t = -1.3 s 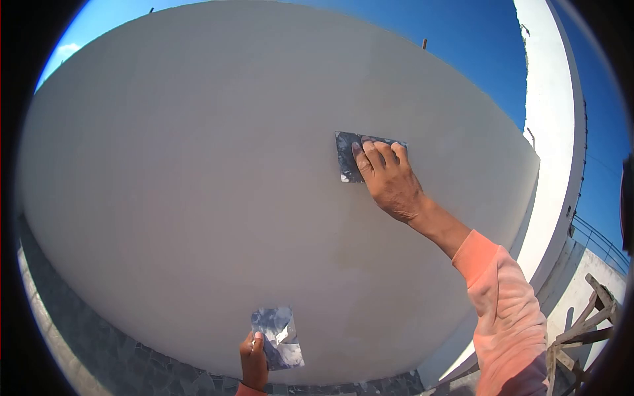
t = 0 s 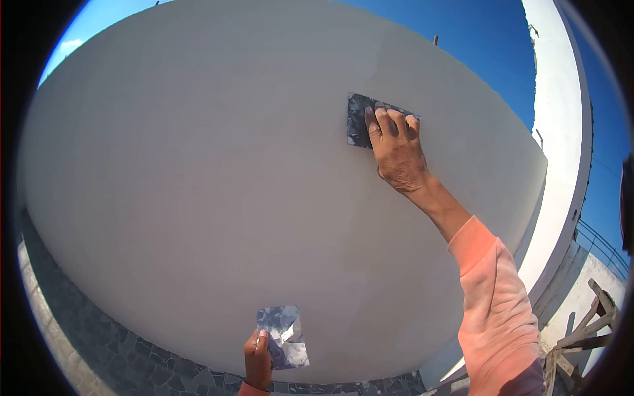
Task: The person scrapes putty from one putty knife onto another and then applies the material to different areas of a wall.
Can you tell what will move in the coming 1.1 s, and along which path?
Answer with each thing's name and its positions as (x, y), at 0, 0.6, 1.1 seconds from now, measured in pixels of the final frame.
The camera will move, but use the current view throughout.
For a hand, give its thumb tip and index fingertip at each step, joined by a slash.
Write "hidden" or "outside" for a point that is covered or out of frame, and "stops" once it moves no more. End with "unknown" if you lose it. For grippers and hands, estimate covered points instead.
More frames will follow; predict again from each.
dark metal putty knife: (382, 124) (423, 45) (417, 84)
right hand: (381, 138)/(371, 115) (435, 61)/(419, 39) (427, 103)/(411, 76)

